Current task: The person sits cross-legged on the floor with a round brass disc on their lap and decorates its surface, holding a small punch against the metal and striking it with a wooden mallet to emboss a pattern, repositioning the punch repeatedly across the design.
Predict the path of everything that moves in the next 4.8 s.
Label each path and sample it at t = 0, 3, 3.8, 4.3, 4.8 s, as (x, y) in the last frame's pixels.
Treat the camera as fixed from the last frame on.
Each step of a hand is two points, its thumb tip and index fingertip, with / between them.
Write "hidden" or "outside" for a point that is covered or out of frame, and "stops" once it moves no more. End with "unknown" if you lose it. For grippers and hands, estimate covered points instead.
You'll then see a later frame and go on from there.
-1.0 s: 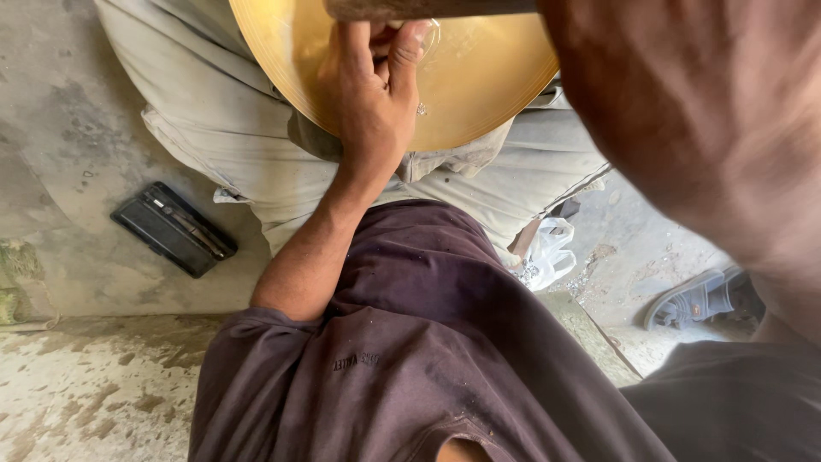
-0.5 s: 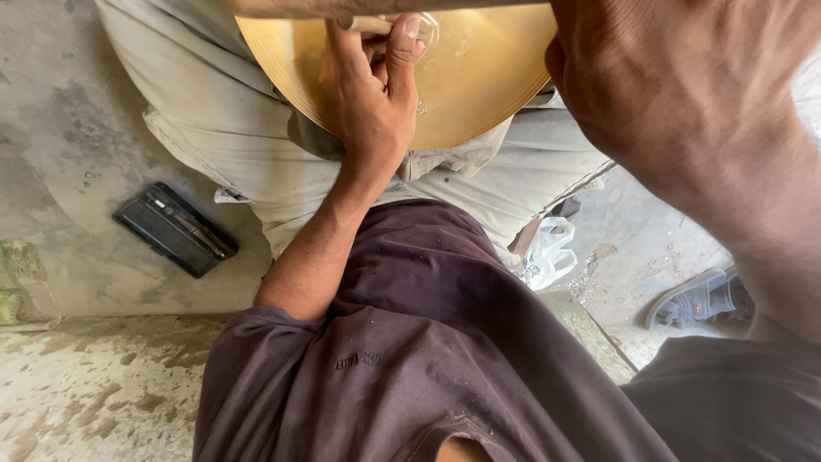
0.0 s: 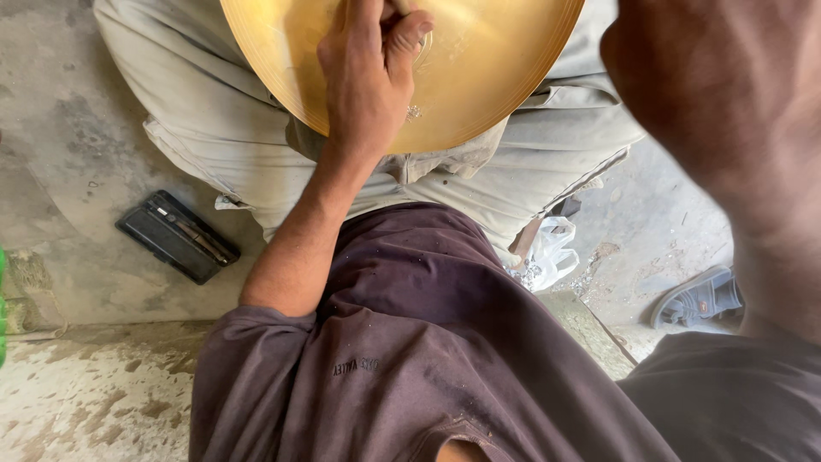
small engraving punch: (403, 6) hidden (378, 39) (384, 19) hidden
wooden mallet stick: hidden (645, 18) (430, 12) (552, 28) (629, 38)
left hand: (429, 13)/(406, 15) (431, 22)/(416, 12) (400, 30)/(381, 25) (412, 29)/(390, 21) unknown
right hand: outside/(643, 6) (687, 2)/outside outside outside (685, 44)/(669, 24)

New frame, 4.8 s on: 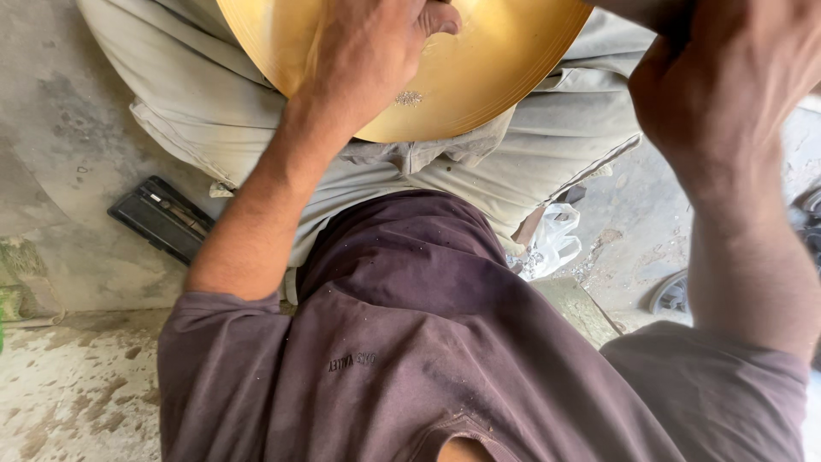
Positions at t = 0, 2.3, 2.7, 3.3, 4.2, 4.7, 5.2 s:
small engraving punch: hidden hidden hidden hidden (362, 10) (399, 3) (456, 4)
wooden mallet stick: (648, 13) (710, 5) (681, 7) hidden hidden hidden (645, 19)
right hand: (707, 19)/outside (736, 22)/(721, 5) (683, 21)/outside outside outside outside (674, 22)/outside

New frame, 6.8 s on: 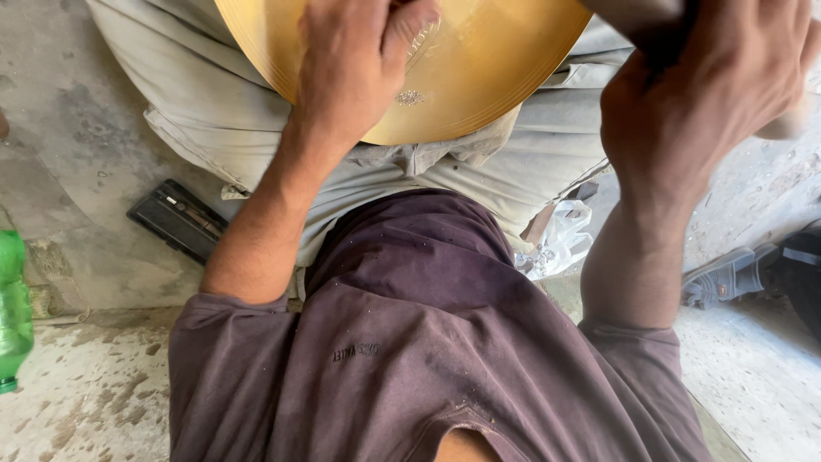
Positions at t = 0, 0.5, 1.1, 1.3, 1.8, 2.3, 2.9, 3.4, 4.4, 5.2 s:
small engraving punch: hidden (387, 12) (443, 11) (468, 21) (445, 17) (419, 13) (397, 14) (293, 57) (317, 168) outside
wooden mallet stick: (661, 26) (648, 24) (636, 22) (676, 34) (658, 26) (665, 14) (667, 31) (670, 44) (654, 99) (657, 85)
left hand: (429, 6)/outside (416, 16)/(390, 7) (444, 41)/(425, 17) (435, 37)/(455, 20) unknown
right hand: (681, 53)/(685, 2) (694, 18)/outside (674, 27)/outside (650, 67)/(656, 7) (644, 63)/outside (678, 16)/outside outside (625, 65)/(674, 1) (604, 121)/(624, 111) (599, 112)/(640, 85)

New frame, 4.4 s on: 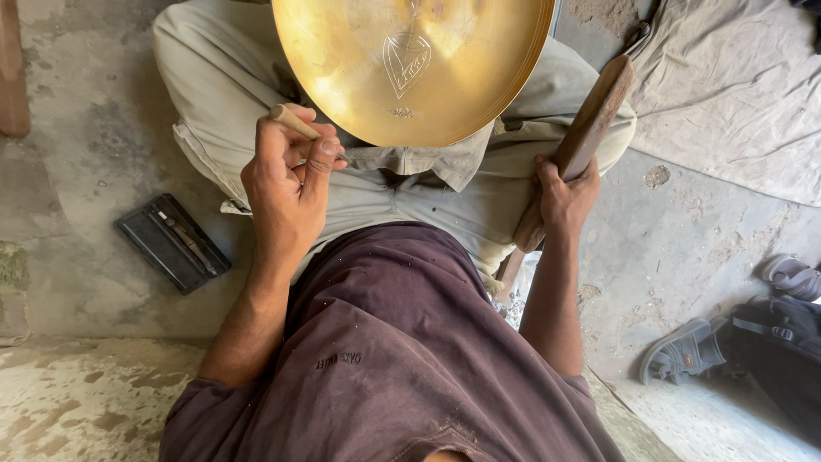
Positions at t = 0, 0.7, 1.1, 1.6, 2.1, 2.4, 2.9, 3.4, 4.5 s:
small engraving punch: (308, 132) (371, 6) (376, 2) (384, 12) (444, 35) (454, 66) (443, 29) (439, 26) (387, 9)
wooden mallet stick: (580, 144) (580, 133) (572, 22) outside (533, 79) (553, 130) (558, 124) (575, 74) (543, 2)
left hand: (332, 136)/(314, 116) (396, 25)/outside (403, 23)/(379, 3) (408, 27)/(386, 10) (426, 46)/(444, 21) (429, 47)/(450, 50) (430, 53)/(443, 23) (421, 37)/(446, 21) (404, 18)/(385, 10)
right hand: (544, 159)/(560, 155) (540, 150)/(569, 136) (558, 65)/outside outside (562, 114)/(565, 64) (503, 160)/(548, 136) (527, 166)/(573, 128) (548, 93)/(583, 47) outside

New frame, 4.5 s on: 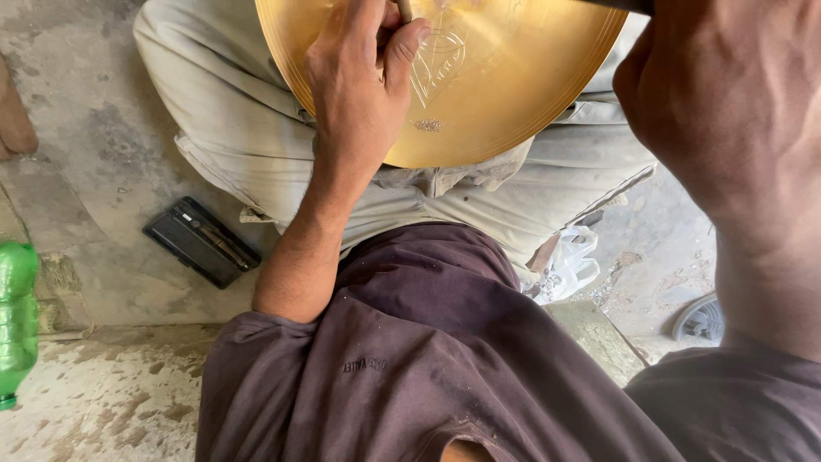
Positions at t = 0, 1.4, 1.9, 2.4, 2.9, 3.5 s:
small engraving punch: (405, 12) (419, 23) (467, 33) (498, 87) (475, 43) (449, 36)
wooden mallet stick: (629, 5) (673, 29) (662, 74) (567, 131) (620, 141) (659, 68)
left hand: (429, 22)/(403, 13) (445, 46)/(424, 10) (448, 64)/(457, 28) (461, 72)/(477, 70) (445, 53)/(483, 30) (443, 55)/(465, 10)
right hand: outside (687, 34)/(670, 9) (650, 98)/(670, 38) (567, 177)/(618, 142) (581, 180)/(638, 148) (632, 104)/(659, 39)

